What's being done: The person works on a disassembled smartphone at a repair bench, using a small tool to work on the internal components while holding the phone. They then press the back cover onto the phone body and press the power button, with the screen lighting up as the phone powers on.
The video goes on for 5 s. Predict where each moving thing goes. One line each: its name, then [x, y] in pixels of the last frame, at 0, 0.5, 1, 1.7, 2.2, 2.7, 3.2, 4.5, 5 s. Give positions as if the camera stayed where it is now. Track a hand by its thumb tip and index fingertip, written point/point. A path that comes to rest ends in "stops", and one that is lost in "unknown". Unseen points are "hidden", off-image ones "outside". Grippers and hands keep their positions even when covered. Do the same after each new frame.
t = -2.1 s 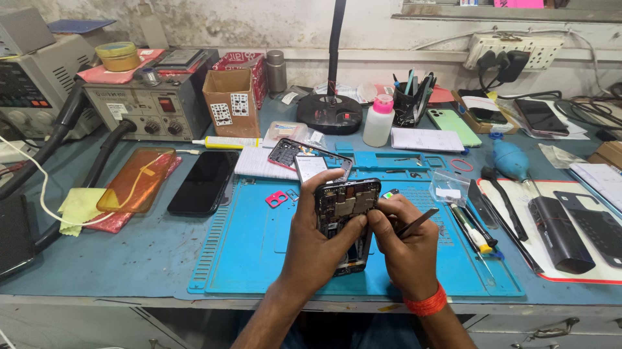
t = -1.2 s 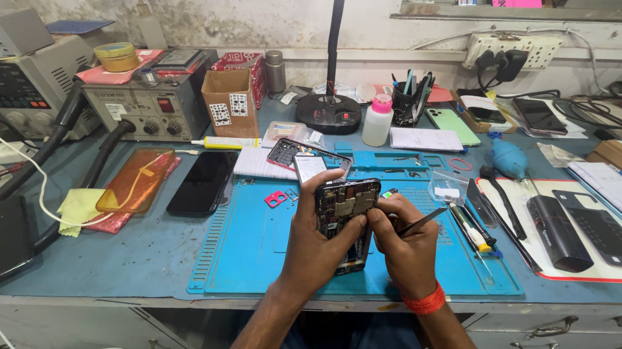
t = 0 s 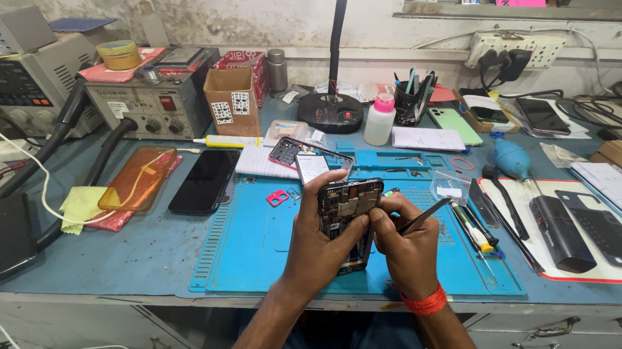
disassembled smartphone body: [348, 224] [348, 223] [350, 224] [348, 224] [347, 222] [341, 217] [343, 217] [339, 215] [337, 215]
metal tweezers: [419, 220] [416, 218] [420, 217] [422, 220] [420, 215] [414, 213] [404, 214] [385, 222] [414, 215]
left hand: [366, 219]/[343, 172] [365, 220]/[343, 172] [367, 220]/[345, 174] [365, 220]/[343, 172] [363, 217]/[340, 169] [360, 211]/[331, 160] [361, 209]/[334, 159] [356, 206]/[332, 160] [349, 204]/[332, 167]
right hand: [374, 213]/[369, 211] [375, 211]/[368, 210] [375, 211]/[370, 211] [374, 213]/[372, 214] [375, 212]/[369, 211] [375, 210]/[364, 202] [374, 215]/[368, 203] [368, 227]/[365, 212] [391, 209]/[376, 206]

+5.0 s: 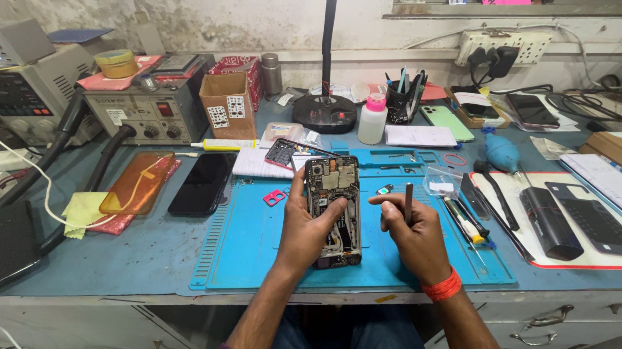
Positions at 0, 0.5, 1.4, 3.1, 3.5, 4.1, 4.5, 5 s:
metal tweezers: [408, 210] [398, 214] stops
left hand: [344, 201]/[327, 166] [330, 190]/[329, 170] [307, 181]/[332, 180] [312, 189]/[333, 177] [313, 188]/[333, 178] [323, 191]/[335, 179] stops

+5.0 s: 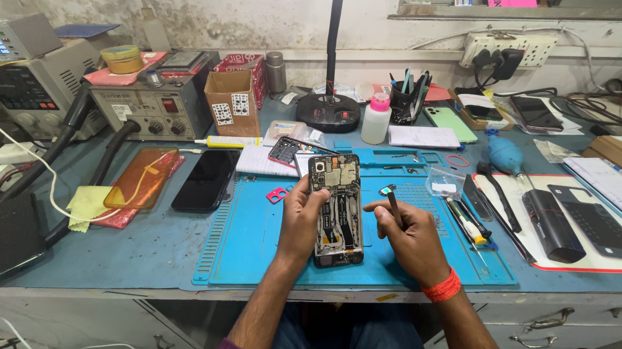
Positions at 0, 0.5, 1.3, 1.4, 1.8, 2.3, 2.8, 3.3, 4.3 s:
left hand: [326, 190]/[336, 177] [334, 198]/[339, 177] [332, 202]/[341, 174] [332, 202]/[341, 174] [333, 202]/[340, 172] [328, 205]/[338, 168] [335, 206]/[339, 173] stops

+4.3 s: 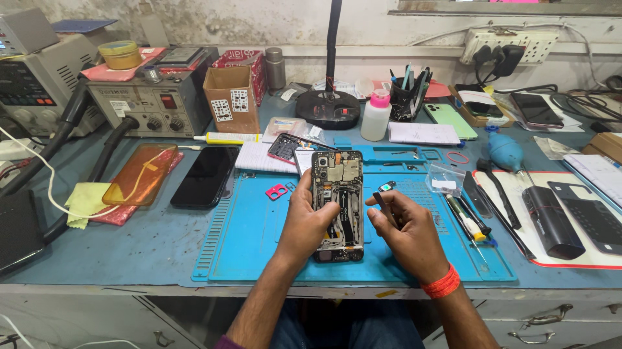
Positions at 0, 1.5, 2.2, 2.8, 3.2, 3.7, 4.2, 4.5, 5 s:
left hand: [337, 203]/[340, 170] [346, 199]/[343, 168] [348, 198]/[343, 169] [345, 191]/[341, 172] [344, 188]/[342, 172] [344, 189]/[344, 173] [340, 184]/[344, 174] [336, 179]/[344, 175] [337, 180]/[344, 172]

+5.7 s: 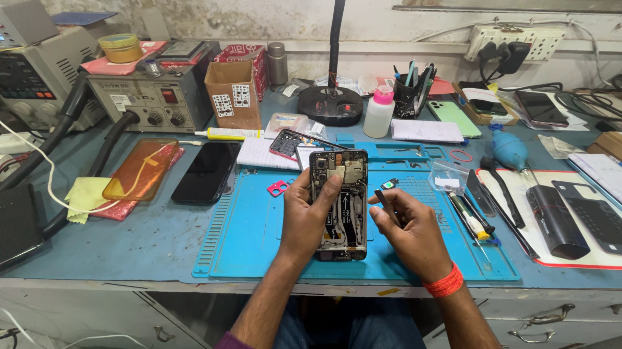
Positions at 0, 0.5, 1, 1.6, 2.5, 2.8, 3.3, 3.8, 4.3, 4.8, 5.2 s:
metal tweezers: [390, 209] [390, 210] [389, 209] [390, 210] [390, 210] [391, 209] [394, 208] [383, 208] [382, 196] [392, 227] [429, 216]
left hand: [338, 178]/[345, 171] [313, 173]/[341, 176] [310, 172]/[337, 179] [319, 179]/[342, 169] [338, 186]/[345, 172] [355, 195]/[351, 172] [356, 197]/[356, 177] [337, 188]/[362, 190] [300, 191]/[338, 181] [302, 192]/[341, 182] [300, 195]/[339, 187]
right hand: [372, 210]/[371, 206] [373, 211]/[373, 207] [374, 211]/[372, 207] [374, 211]/[373, 208] [373, 211]/[373, 208] [375, 210]/[374, 208] [376, 207]/[375, 213] [367, 209]/[368, 227] [383, 196]/[378, 196] [381, 232]/[381, 215] [344, 268]/[337, 247]

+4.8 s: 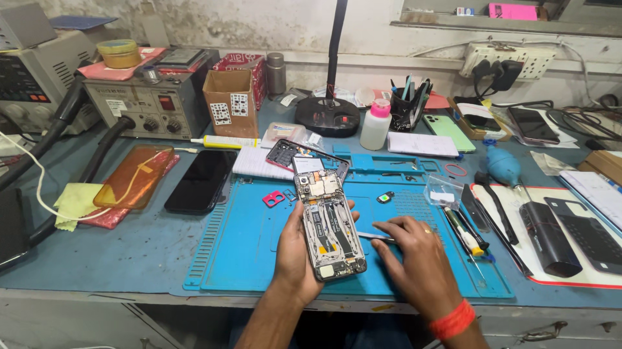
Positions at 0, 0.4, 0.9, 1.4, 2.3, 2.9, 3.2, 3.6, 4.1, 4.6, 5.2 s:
disassembled smartphone body: [329, 226] [327, 226] [310, 226] [259, 237] [307, 250] [312, 246] [314, 242] [330, 223] [333, 212] stops
metal tweezers: [387, 239] [416, 229] stops
phone battery with white label: [309, 168] [309, 168] [309, 168] [309, 168] [308, 168] [315, 165] [342, 184] [377, 210] [365, 216] [343, 228] [337, 226]
left hand: [297, 202]/[336, 193] [296, 205]/[334, 198] [274, 210]/[307, 192] [227, 248]/[242, 215] [259, 247]/[285, 218] [268, 243]/[295, 218] [271, 235]/[296, 208] [294, 200]/[332, 187] [309, 188]/[333, 173] [299, 195]/[332, 193] [298, 200]/[340, 196]
right hand: [376, 244]/[376, 227] [338, 281]/[331, 259] [376, 247]/[378, 224] [384, 220]/[385, 203] [297, 180]/[325, 168] [315, 184]/[328, 159] [350, 208]/[351, 181] [381, 228]/[379, 198] [359, 244]/[370, 200] [335, 255]/[353, 210] [324, 251]/[346, 211]

